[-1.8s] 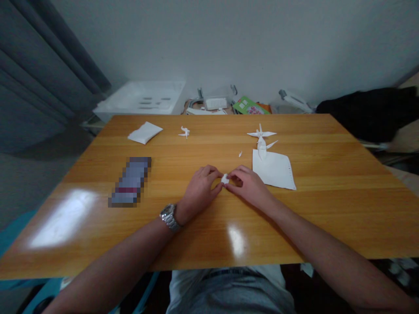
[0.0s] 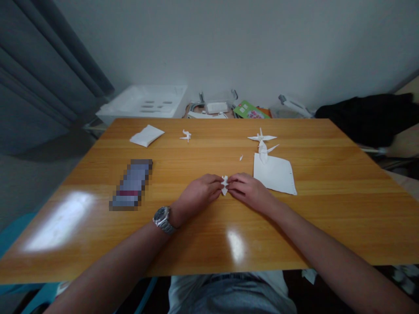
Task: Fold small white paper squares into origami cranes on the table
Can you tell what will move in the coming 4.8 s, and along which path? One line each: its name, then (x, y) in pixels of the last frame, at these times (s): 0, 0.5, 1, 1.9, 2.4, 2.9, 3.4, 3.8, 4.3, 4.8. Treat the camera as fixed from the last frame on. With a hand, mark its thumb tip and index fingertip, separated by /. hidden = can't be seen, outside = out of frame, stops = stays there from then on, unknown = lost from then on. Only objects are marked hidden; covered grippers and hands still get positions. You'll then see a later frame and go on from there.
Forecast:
left hand: (222, 191)/(226, 189) (219, 196)/(226, 186) (220, 198)/(227, 187) (221, 197)/(226, 188) (221, 193)/(224, 187) (222, 188)/(222, 188) (223, 186)/(225, 182) (223, 186)/(218, 187) (223, 187)/(224, 182) (223, 188)/(224, 178)
right hand: (230, 190)/(225, 192) (232, 193)/(225, 190) (232, 194)/(226, 190) (231, 190)/(222, 182) (232, 188)/(225, 184) (230, 187)/(227, 187) (230, 182)/(226, 180) (227, 186)/(224, 184) (225, 187)/(227, 182) (225, 187)/(227, 181)

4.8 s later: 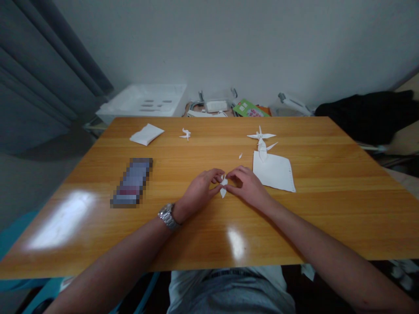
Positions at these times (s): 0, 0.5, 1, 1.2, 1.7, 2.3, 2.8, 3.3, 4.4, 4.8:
left hand: (223, 186)/(224, 176) (223, 187)/(225, 184) (223, 187)/(223, 185) (223, 186)/(223, 186) (223, 188)/(224, 188) (217, 193)/(227, 187) (220, 184)/(223, 176) (222, 182)/(222, 180) (226, 182)/(225, 183) (226, 184)/(225, 183)
right hand: (225, 185)/(227, 179) (225, 186)/(226, 184) (226, 185)/(226, 185) (227, 186)/(224, 186) (229, 187)/(227, 189) (232, 192)/(225, 189) (226, 189)/(227, 187) (226, 190)/(227, 184) (227, 188)/(228, 189) (228, 186)/(230, 191)

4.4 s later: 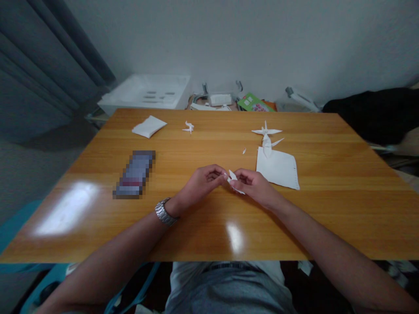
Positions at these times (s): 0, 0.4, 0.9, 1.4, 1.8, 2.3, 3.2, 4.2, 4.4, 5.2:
right hand: (229, 183)/(230, 184) (230, 181)/(233, 186) (231, 180)/(232, 184) (232, 179)/(234, 184) (233, 180)/(234, 186) (232, 182)/(234, 187) (230, 180)/(231, 182) (232, 177)/(232, 176) stops

